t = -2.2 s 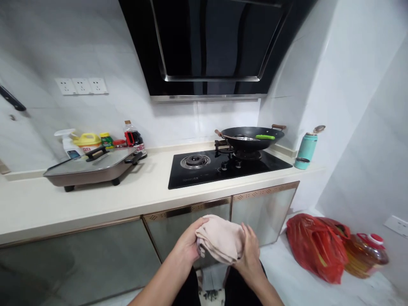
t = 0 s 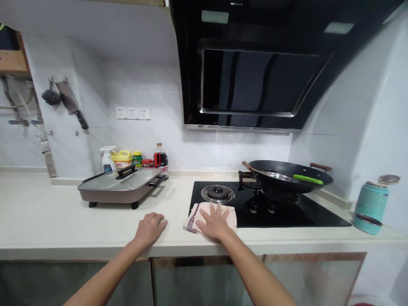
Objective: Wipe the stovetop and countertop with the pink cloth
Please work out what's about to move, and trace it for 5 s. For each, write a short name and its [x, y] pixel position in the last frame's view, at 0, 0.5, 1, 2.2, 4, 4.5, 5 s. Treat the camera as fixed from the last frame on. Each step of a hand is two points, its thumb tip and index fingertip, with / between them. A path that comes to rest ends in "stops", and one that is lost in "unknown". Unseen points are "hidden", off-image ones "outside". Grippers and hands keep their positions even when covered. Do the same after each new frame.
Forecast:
pink cloth: [209, 218] [224, 207] [234, 196] [239, 220] hidden hidden [228, 242]
right hand: [198, 220]/[202, 210] [233, 201]/[232, 200] [238, 189]/[240, 191] [244, 230]/[239, 219] unknown

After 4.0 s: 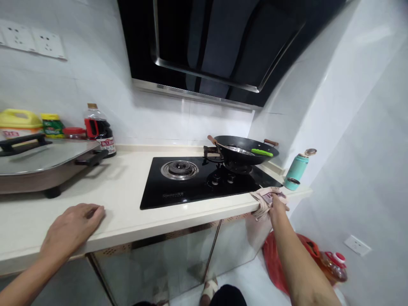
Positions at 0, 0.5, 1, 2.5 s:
pink cloth: hidden hidden [187, 219] [213, 210]

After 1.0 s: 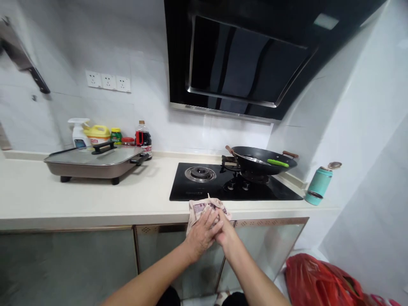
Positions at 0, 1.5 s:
pink cloth: [205, 212] [228, 210]
left hand: [215, 233]/[223, 222] [250, 216]/[252, 207]
right hand: [216, 204]/[206, 214] [261, 208]/[257, 205]

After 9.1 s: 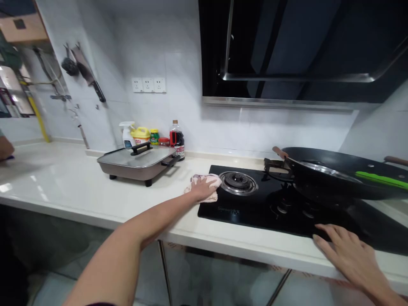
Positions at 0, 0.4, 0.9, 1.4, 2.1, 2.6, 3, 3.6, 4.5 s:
pink cloth: [205, 187] [207, 213] [237, 211] [255, 190] [256, 193] [270, 235] [293, 241] [172, 223] [168, 226]
left hand: [217, 187]/[217, 181] [220, 218]/[223, 206] [264, 219]/[263, 206] [276, 190]/[274, 186] [274, 197]/[275, 194] [313, 259]/[311, 246] [341, 267]/[329, 247] [185, 229]/[191, 211] [163, 244]/[177, 214]

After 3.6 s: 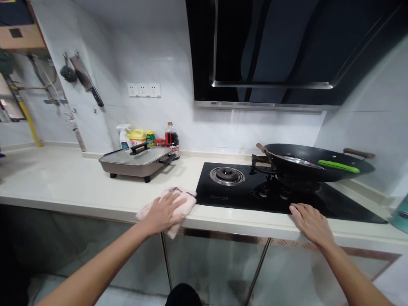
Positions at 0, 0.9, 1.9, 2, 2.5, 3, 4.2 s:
pink cloth: [171, 210] [167, 213] [275, 218] [269, 223] [257, 221] [315, 226] [293, 192]
left hand: [182, 214]/[187, 200] [164, 228]/[175, 203] [272, 236]/[278, 222] [256, 243]/[267, 221] [195, 200]/[195, 194] [191, 201]/[194, 194] [194, 202]/[196, 196]
right hand: [292, 210]/[291, 206] [290, 209]/[291, 205] [263, 230]/[264, 211] [246, 240]/[252, 213] [235, 233]/[233, 211] [302, 228]/[302, 214] [286, 186]/[279, 181]

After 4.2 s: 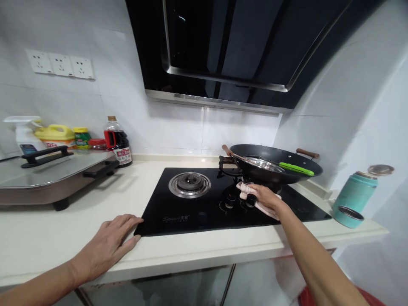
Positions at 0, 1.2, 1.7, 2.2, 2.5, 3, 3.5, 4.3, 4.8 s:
pink cloth: [258, 199] [211, 200] [220, 195] [228, 190] [233, 187] [269, 205] [249, 227] [245, 221] [225, 239]
right hand: [252, 193]/[246, 187] [214, 207]/[205, 201] unknown

